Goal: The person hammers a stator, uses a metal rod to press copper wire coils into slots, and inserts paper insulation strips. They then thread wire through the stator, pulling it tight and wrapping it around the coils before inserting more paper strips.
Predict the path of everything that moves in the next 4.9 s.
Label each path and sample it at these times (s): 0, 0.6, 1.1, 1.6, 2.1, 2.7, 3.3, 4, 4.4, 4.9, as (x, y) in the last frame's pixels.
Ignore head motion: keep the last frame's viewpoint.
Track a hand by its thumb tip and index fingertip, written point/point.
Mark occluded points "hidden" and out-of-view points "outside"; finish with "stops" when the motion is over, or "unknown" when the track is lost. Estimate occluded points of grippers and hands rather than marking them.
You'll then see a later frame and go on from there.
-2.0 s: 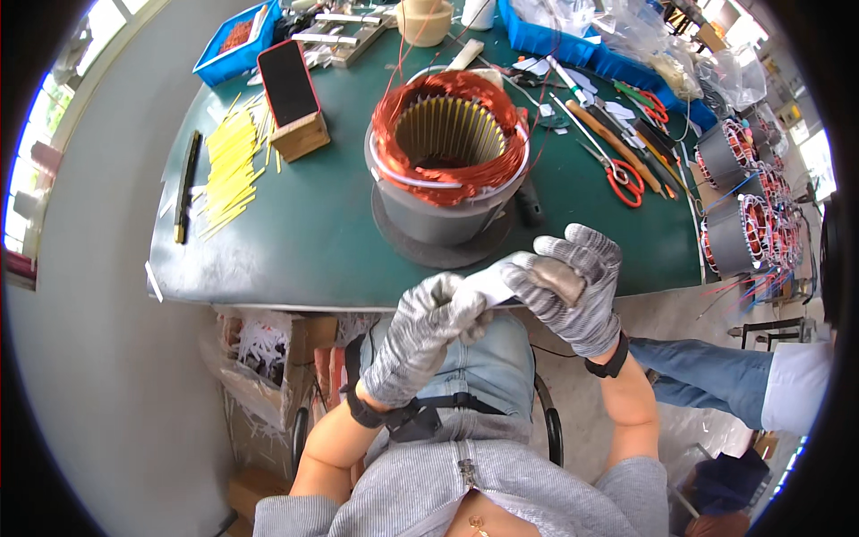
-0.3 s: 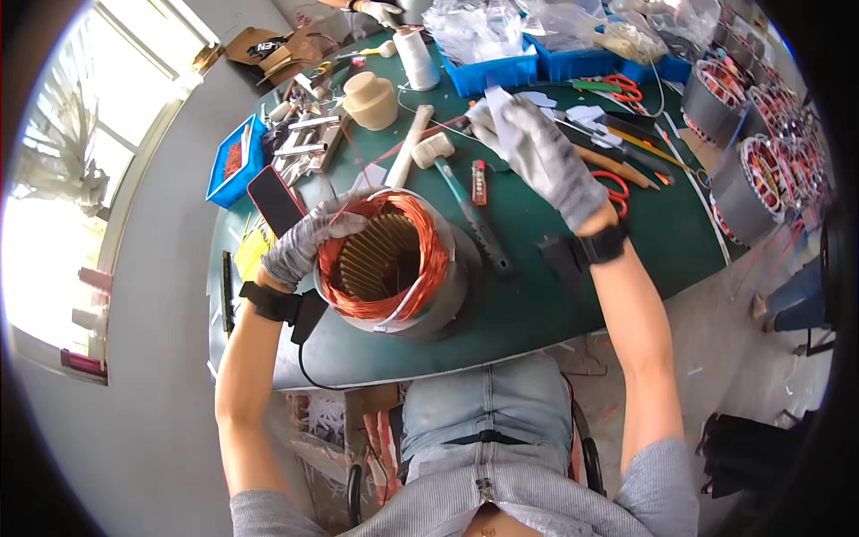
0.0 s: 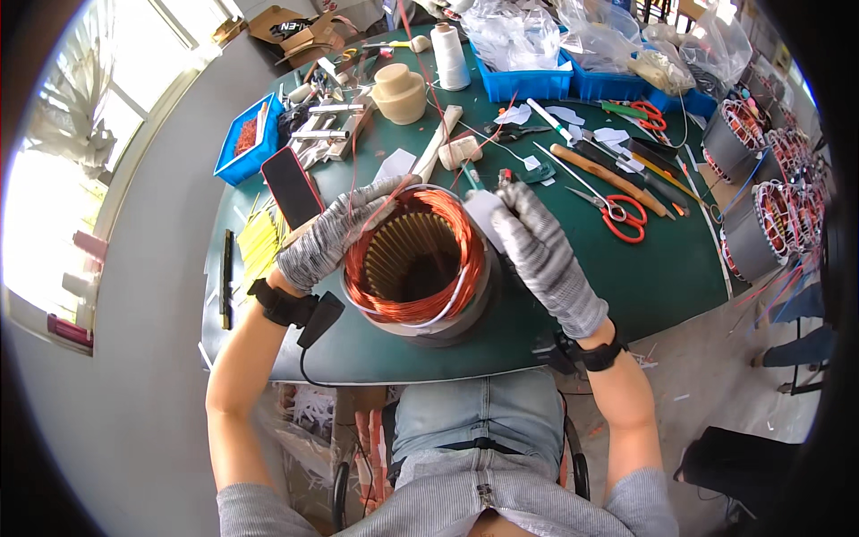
stator with copper coils: (417, 262) (421, 262) (427, 261) (430, 262) (422, 262) (425, 261) (428, 264) (427, 262) (427, 262) (442, 256)
white insulation paper piece: (393, 166) (422, 162) (408, 159) (413, 160) hidden hidden hidden hidden (314, 220) (327, 242)
white insulation paper piece: (486, 216) (500, 191) (465, 181) (446, 179) (423, 182) (427, 180) (421, 184) (415, 188) hidden hidden
left hand: (396, 203)/(416, 186) (413, 200)/(437, 177) (401, 191)/(431, 179) (401, 189)/(425, 185) (394, 181)/(421, 165) (410, 191)/(428, 175) (406, 189)/(427, 179) (355, 185)/(368, 161) (297, 230)/(312, 208) (311, 249)/(326, 245)
right hand: (508, 222)/(500, 203) (514, 182)/(514, 182) (463, 181)/(468, 179) (468, 181)/(468, 176) (453, 182)/(449, 173) (449, 186)/(445, 180) (455, 182)/(460, 175) (386, 150)/(389, 141) (417, 167)/(374, 147) (481, 210)/(456, 178)

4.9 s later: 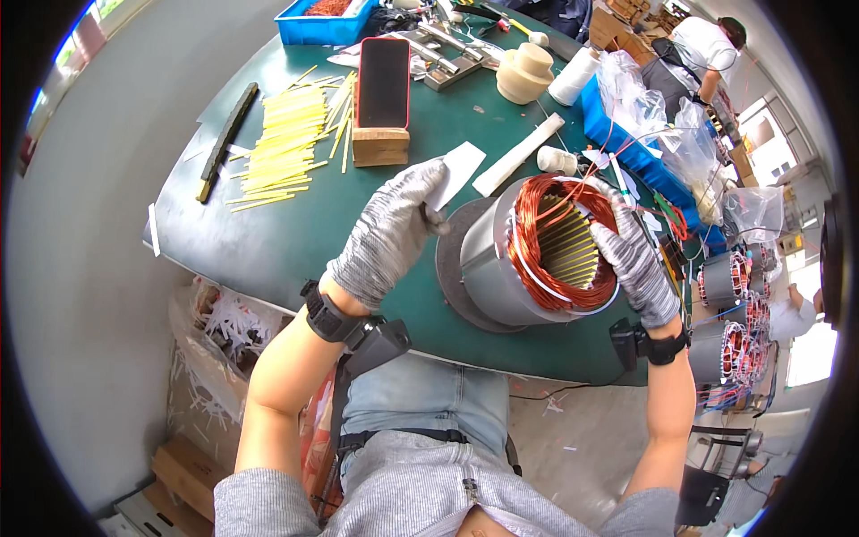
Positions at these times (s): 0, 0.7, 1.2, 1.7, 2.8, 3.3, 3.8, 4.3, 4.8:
stator with copper coils: (544, 250) (542, 245) (544, 247) (536, 250) (545, 249) (526, 253) (523, 253) (523, 251) (517, 250)
white insulation paper piece: (456, 172) (515, 288) (510, 258) hidden hidden (529, 174) (526, 172) hidden hidden
left hand: (434, 167)/(446, 172) (529, 345)/(533, 331) (528, 317)/(518, 307) (531, 347)/(533, 331) (491, 201)/(493, 187) (508, 174)/(505, 174) (518, 170)/(515, 172) (533, 171)/(532, 169) (511, 164)/(507, 169)
right hand: (596, 232)/(591, 194) (581, 203)/(560, 161) (586, 200)/(561, 162) (586, 200)/(566, 159) (587, 200)/(575, 166) (558, 194)/(542, 162) (553, 187)/(540, 161) (539, 168)/(523, 158) (545, 167)/(533, 146)

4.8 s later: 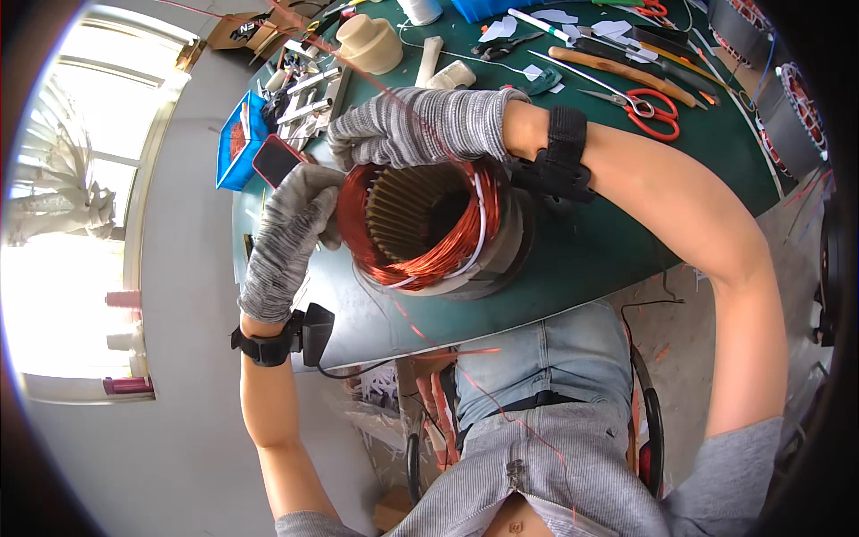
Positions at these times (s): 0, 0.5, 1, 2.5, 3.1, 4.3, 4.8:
stator with copper coils: (427, 222) (427, 221) (433, 213) (425, 195) stops
metal rod with ring handle: (574, 72) (574, 72) (574, 72) (574, 72) hidden (620, 152) (579, 116)
left hand: (329, 187)/(340, 187) (330, 185)/(343, 186) (363, 152)/(388, 138) (202, 313)/(193, 297) (394, 327)/(382, 307) (593, 303)/(594, 260) (614, 219)/(587, 169)
right hand: (360, 152)/(337, 150) (365, 144)/(355, 139) (408, 106)/(377, 95) (568, 52)/(573, 38) (489, 49)/(487, 40) (614, 185)/(591, 157) (623, 105)/(606, 95)

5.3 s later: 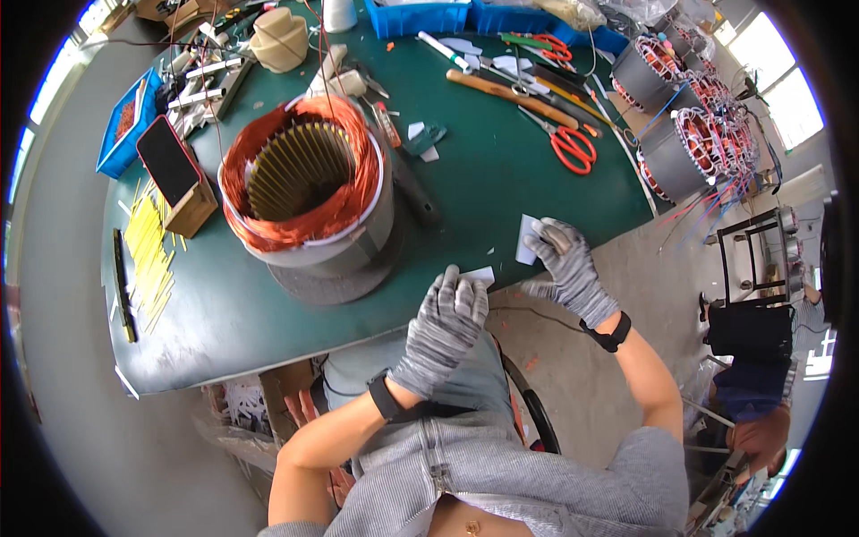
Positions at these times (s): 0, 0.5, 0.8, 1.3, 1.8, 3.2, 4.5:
stator with copper coils: (307, 188) (307, 188) (307, 188) (307, 188) (299, 203) (304, 207) (332, 194)
white insulation paper piece: (478, 278) (433, 296) (358, 340) (309, 212) (319, 229) (280, 89) hidden
white insulation paper piece: (529, 239) (535, 255) (506, 237) (421, 176) (311, 109) (394, 151) (343, 100)
left hand: (464, 309)/(476, 283) (412, 291)/(420, 306) (321, 327)/(344, 321) (281, 213)/(285, 202) (299, 236)/(296, 233) (285, 139)/(309, 112) (306, 114)/(314, 106)
right hand: (524, 288)/(526, 233) (535, 262)/(545, 259) (513, 236)/(520, 230) outside (341, 117)/(321, 96) (414, 149)/(412, 139) (354, 98)/(356, 98)

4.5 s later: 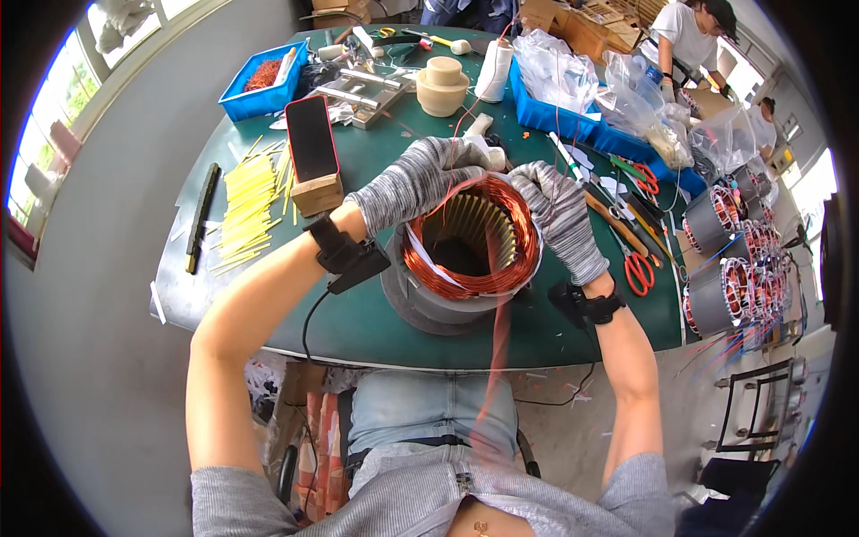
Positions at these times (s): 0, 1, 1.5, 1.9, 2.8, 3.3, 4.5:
white insulation paper piece: hidden hidden hidden (470, 139) (419, 123) hidden hidden
left hand: (482, 176)/(485, 172) (464, 161)/(473, 162) (475, 161)/(482, 163) (476, 165)/(481, 164) (442, 156)/(457, 142) (449, 175)/(456, 169) (489, 142)/(490, 135)
right hand: (519, 182)/(516, 180) (490, 168)/(484, 163) (498, 177)/(491, 165) (502, 174)/(493, 159) (499, 170)/(490, 159) (468, 170)/(461, 163) (518, 177)/(513, 179)

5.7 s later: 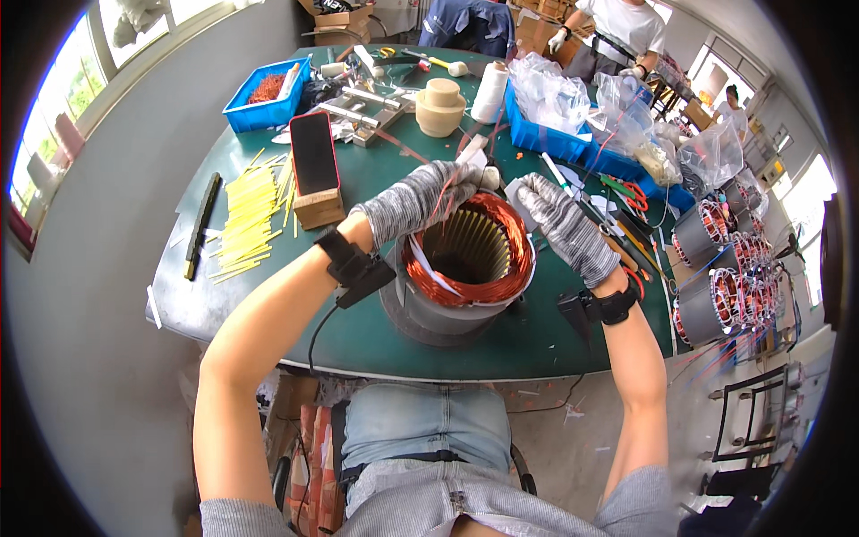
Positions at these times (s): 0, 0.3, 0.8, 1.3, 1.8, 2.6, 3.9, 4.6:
white insulation paper piece: (475, 160) (483, 168) (488, 169) (462, 160) (464, 161) (451, 143) (465, 156) (409, 144)
white insulation paper piece: (518, 201) (533, 217) (519, 203) (501, 197) (483, 192) hidden hidden hidden
left hand: (469, 182)/(483, 183) (458, 168)/(486, 174) (449, 166)/(484, 173) (471, 185)/(484, 186) (468, 182)/(477, 187) (450, 163)/(466, 166) (469, 189)/(471, 192) (410, 168)/(430, 167)
right hand: (532, 209)/(517, 188) (538, 210)/(533, 210) (515, 211)/(514, 206) (500, 193)/(495, 187) (499, 192)/(499, 191) (482, 185)/(483, 184) (492, 197)/(485, 186) (487, 185)/(477, 179)

